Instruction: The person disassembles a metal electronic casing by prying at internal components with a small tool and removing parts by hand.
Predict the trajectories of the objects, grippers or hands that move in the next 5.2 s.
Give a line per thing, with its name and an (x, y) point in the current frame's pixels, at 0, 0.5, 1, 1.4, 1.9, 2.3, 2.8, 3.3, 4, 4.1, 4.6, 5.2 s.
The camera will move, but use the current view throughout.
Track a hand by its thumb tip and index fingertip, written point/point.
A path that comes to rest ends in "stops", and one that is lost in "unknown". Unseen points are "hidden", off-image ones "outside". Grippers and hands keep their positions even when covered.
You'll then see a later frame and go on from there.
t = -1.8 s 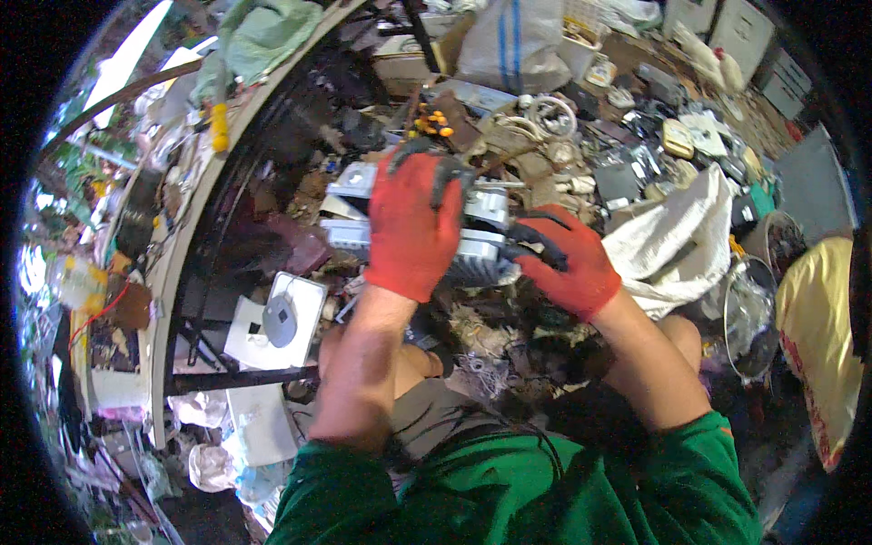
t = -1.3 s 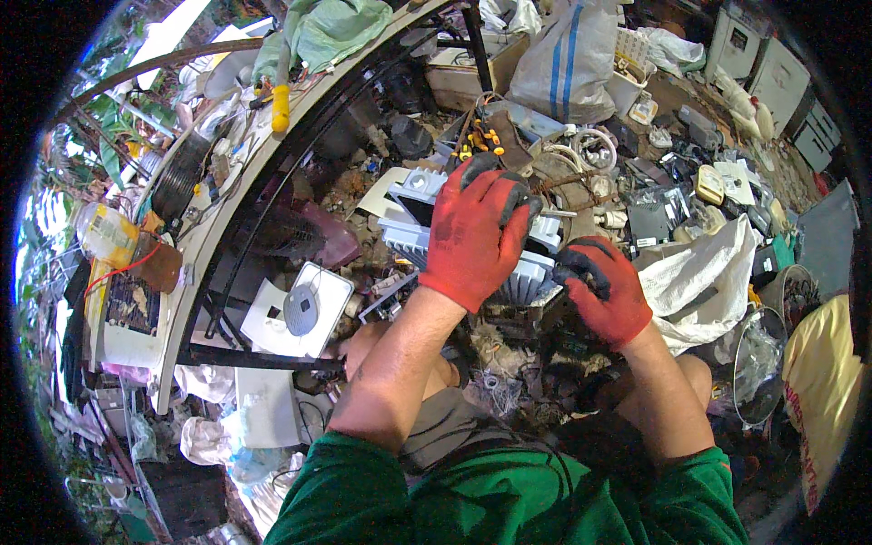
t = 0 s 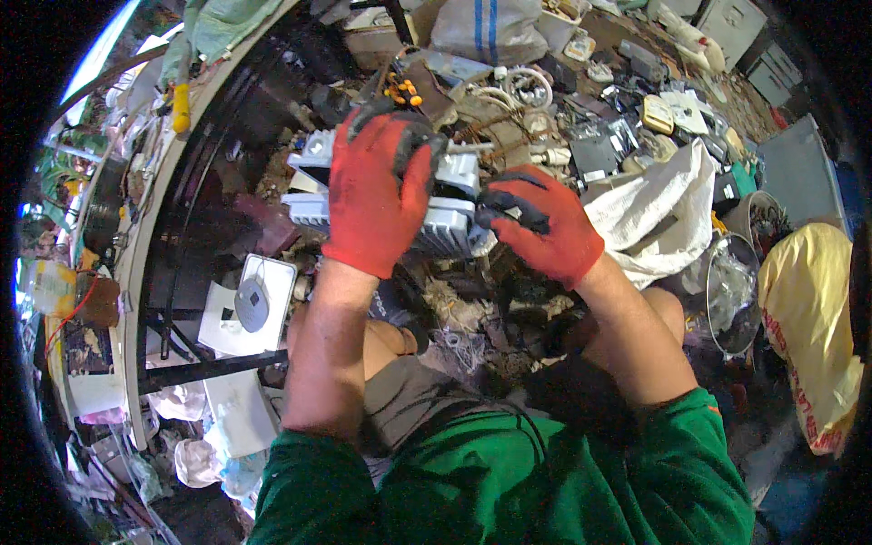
left hand: (422, 154)/(408, 125) (417, 151)/(402, 122) (396, 153)/(383, 120) (399, 152)/(386, 116) (409, 164)/(397, 133) (407, 161)/(395, 131) (411, 160)/(400, 127) (414, 160)/(405, 130) (422, 166)/(406, 137) stops

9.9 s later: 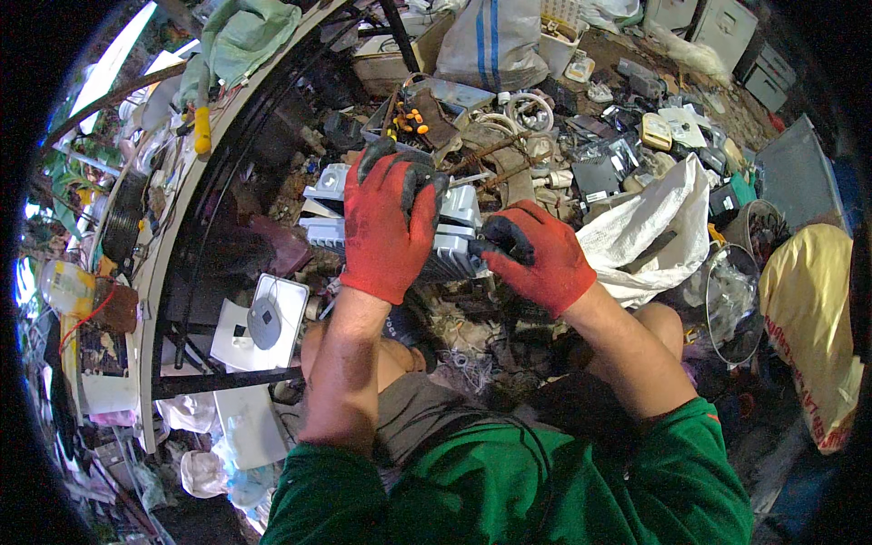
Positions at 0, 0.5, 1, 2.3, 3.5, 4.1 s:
small metal hand tool: hidden (488, 245) (491, 252) (499, 248) (510, 239) (515, 239)
left hand: (427, 191)/(409, 162) (424, 191)/(406, 162) (408, 194)/(396, 160) (416, 194)/(401, 166) (429, 167)/(409, 144) (435, 165)/(414, 149)

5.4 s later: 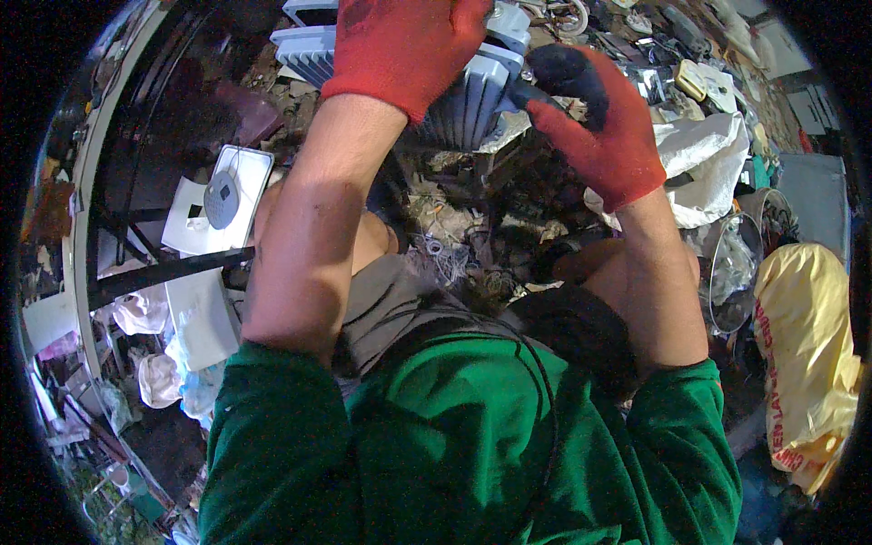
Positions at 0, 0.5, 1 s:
grey finned metal casing: (406, 68) (433, 87) (456, 105)
right hand: (532, 100)/(545, 62) (556, 91)/(557, 57) (548, 91)/(551, 57)

